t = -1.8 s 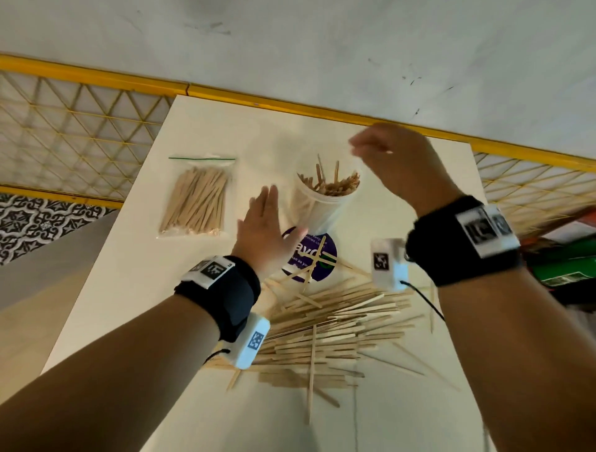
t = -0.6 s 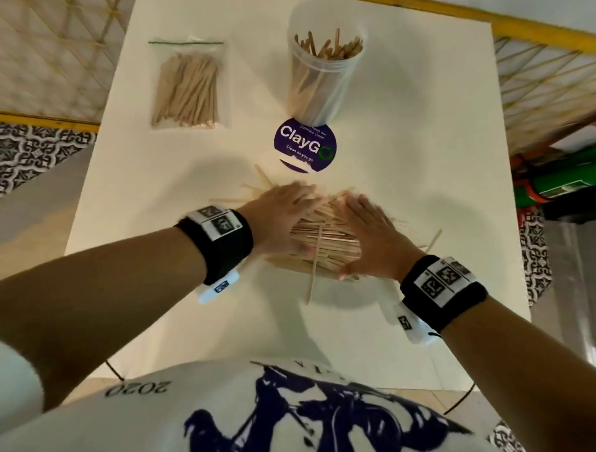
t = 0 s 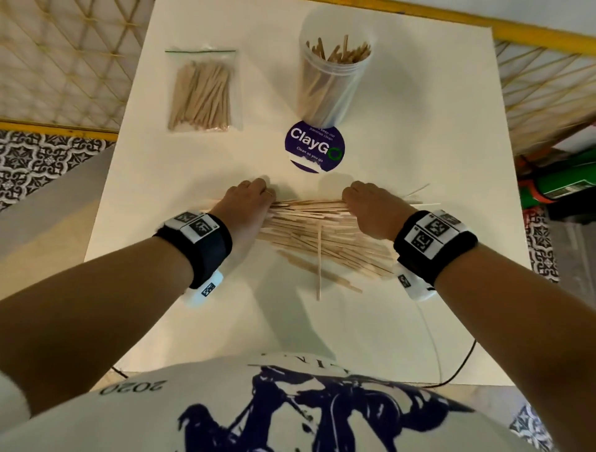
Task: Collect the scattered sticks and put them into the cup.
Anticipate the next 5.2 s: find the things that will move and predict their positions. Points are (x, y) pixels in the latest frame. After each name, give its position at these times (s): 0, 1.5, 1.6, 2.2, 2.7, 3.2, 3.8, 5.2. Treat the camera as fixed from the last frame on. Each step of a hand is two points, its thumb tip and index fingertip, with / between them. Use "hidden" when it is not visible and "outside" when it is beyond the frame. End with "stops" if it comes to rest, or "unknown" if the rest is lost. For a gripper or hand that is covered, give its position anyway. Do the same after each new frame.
bunch of wooden sticks: (309, 210) (333, 87) (379, 14) (315, 111) outside (334, 59) hidden hidden
bunch of wooden sticks: (321, 250) (321, 250) (321, 250) (321, 250) (321, 250) (321, 250) (334, 231) (305, 221)
left hand: (273, 209)/(269, 196) (294, 68)/(320, 90) (264, 101)/(296, 125) (294, 139)/(312, 136) (301, 83)/(310, 90) (300, 186)/(291, 156) (256, 306)/(252, 218) (266, 229)/(260, 209)
right hand: (364, 208)/(351, 205) (302, 111)/(307, 116) (321, 47)/(327, 56) (273, 109)/(291, 91) outside (359, 118)/(357, 122) (417, 227)/(452, 209) (332, 208)/(328, 191)

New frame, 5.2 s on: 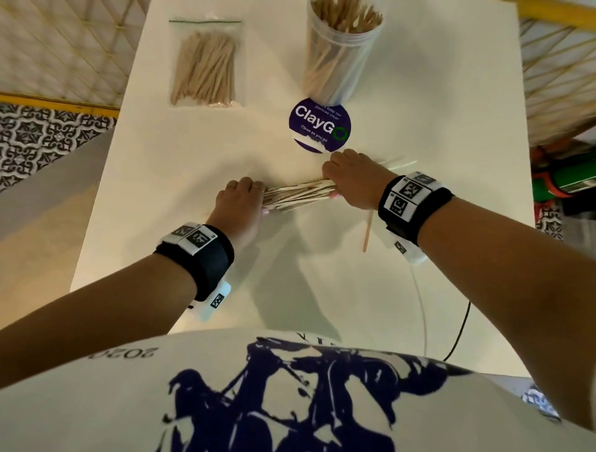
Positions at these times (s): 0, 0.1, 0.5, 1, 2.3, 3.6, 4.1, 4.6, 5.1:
bunch of wooden sticks: (300, 194) (297, 190) (336, 98) (338, 94) (310, 77) hidden hidden hidden hidden
small bunch of wooden sticks: hidden hidden (319, 186) (319, 186) (319, 186) (319, 186) (319, 186) (311, 192) (293, 199)
left hand: (266, 207)/(261, 187) (261, 206)/(256, 190) (243, 172)/(236, 176) (327, 170)/(328, 153) (302, 125)/(319, 122) (327, 63)/outside (293, 81)/(270, 33) (297, 213)/(296, 176) (275, 246)/(252, 181)
right hand: (334, 190)/(331, 172) (335, 185)/(334, 171) (359, 139)/(355, 135) (308, 119)/(318, 134) (290, 67)/(303, 59) (318, 5)/outside outside (336, 200)/(333, 167) (309, 221)/(333, 167)

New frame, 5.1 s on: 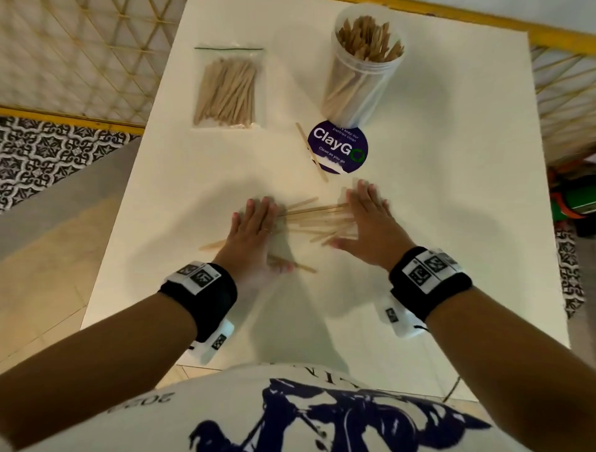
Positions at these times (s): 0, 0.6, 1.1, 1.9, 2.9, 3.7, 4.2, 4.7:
small bunch of wooden sticks: (312, 220) (294, 219) (299, 220) (302, 210) (370, 157) (364, 59) (353, 83) outside
left hand: (293, 266)/(272, 201) (271, 264)/(228, 213) (311, 242)/(288, 185) (293, 222)/(285, 190) (296, 183)/(297, 173) (334, 113)/(356, 127) (330, 114)/(340, 126) (289, 65)/(279, 94)
right hand: (327, 242)/(350, 188) (323, 207)/(315, 184) (298, 245)/(298, 191) (329, 215)/(326, 214) (382, 192)/(378, 177) (342, 91)/(332, 95) (374, 63)/(356, 54) outside

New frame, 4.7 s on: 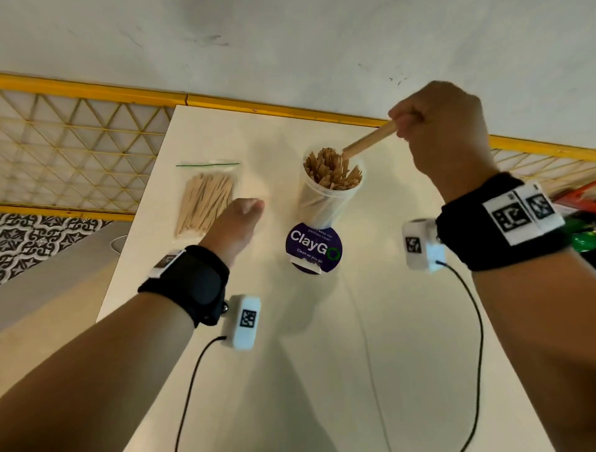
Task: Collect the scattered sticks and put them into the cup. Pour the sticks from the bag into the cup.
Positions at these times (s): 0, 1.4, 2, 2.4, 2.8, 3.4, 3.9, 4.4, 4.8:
clear zip bag with green seal: (206, 199) (205, 283) (223, 312) (247, 283) (235, 224) (239, 236) (251, 276) (272, 280) (279, 278)
left hand: (266, 198)/(257, 216) (255, 293)/(253, 298) (270, 324)/(269, 308) (184, 263)/(187, 273) (153, 264)/(214, 253) (200, 265)/(224, 243) (227, 281)/(208, 282) (262, 297)/(250, 284) (273, 298)/(270, 274)
right hand: (403, 115)/(386, 116) (298, 314)/(294, 321) (285, 326)/(286, 347) (281, 254)/(298, 271) (343, 238)/(333, 284) (287, 326)/(300, 258) (284, 322)/(250, 302) (274, 309)/(274, 296) (299, 301)/(289, 303)

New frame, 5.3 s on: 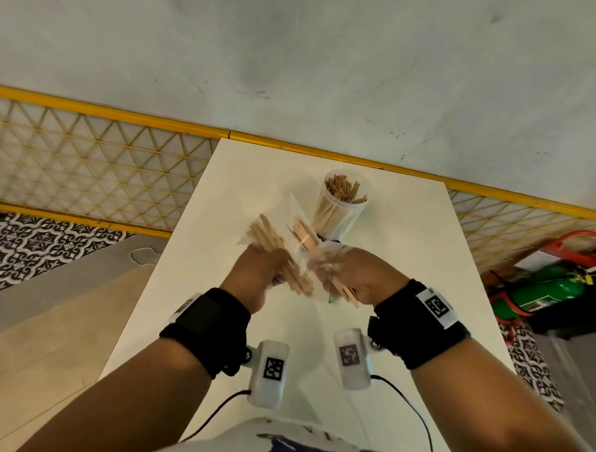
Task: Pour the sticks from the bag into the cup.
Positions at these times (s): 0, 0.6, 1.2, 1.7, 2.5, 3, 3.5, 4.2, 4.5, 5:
clear zip bag with green seal: (292, 250) (252, 218) (253, 218) (252, 227) (250, 226) (228, 228) (196, 240) (231, 235) (251, 221) (281, 215)
bunch of short wooden sticks: (321, 261) (372, 142) (352, 174) (348, 177) hidden hidden hidden hidden hidden hidden
single wooden stick: hidden hidden hidden (299, 175) (299, 175) (299, 175) (286, 177) (342, 165) hidden hidden
bunch of short wooden sticks: (277, 253) (237, 235) (238, 229) (237, 237) (233, 239) (211, 242) (181, 252) (215, 245) (238, 232) (269, 217)
left hand: (287, 258)/(286, 255) (241, 230)/(237, 227) (241, 225)/(241, 215) (240, 233)/(243, 224) (238, 234)/(239, 226) (216, 235)/(214, 230) (181, 246)/(179, 243) (223, 236)/(216, 232) (247, 225)/(239, 218) (269, 207)/(274, 211)
right hand: (312, 265)/(310, 267) (355, 155)/(357, 157) (338, 169)/(345, 158) (364, 147)/(371, 137) (319, 194)/(330, 177) (273, 191)/(283, 177) (291, 191)/(294, 191) (337, 169)/(333, 166) (376, 182)/(372, 170) (309, 225)/(303, 228)

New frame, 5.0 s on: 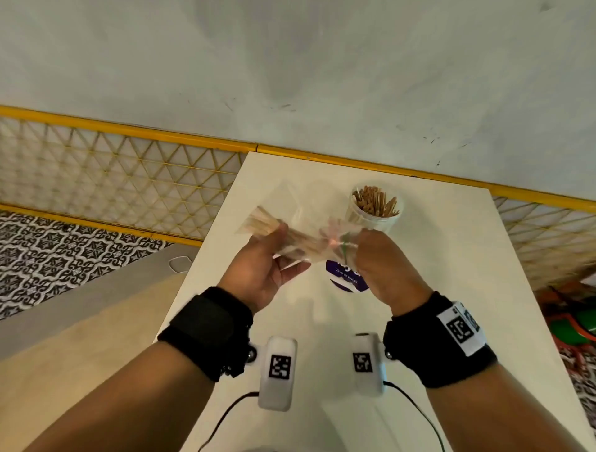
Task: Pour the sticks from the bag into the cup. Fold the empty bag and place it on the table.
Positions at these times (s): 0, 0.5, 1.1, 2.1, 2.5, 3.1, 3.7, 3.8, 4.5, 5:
clear zip bag with green seal: (301, 233) (316, 248) (309, 257) (294, 274) (293, 275) (280, 277) (278, 281) (278, 281) (286, 299) (265, 290)
bunch of short wooden sticks: (289, 236) (305, 233) (302, 256) (390, 183) hidden hidden hidden hidden hidden hidden
left hand: (288, 225)/(293, 229) (293, 223)/(307, 230) (283, 239)/(291, 214) (255, 279)/(254, 257) (255, 283)/(252, 263) (248, 288)/(243, 268) (248, 294)/(239, 274) (248, 294)/(240, 274) (244, 315)/(252, 271) (233, 315)/(225, 277)
right hand: (329, 244)/(324, 247) (311, 272)/(315, 266) (340, 277)/(322, 277) (388, 178)/(390, 158) (361, 188)/(367, 163) (356, 210)/(360, 196) (368, 210)/(375, 203) (373, 203)/(377, 195) (339, 256)/(337, 261) (305, 281)/(309, 295)

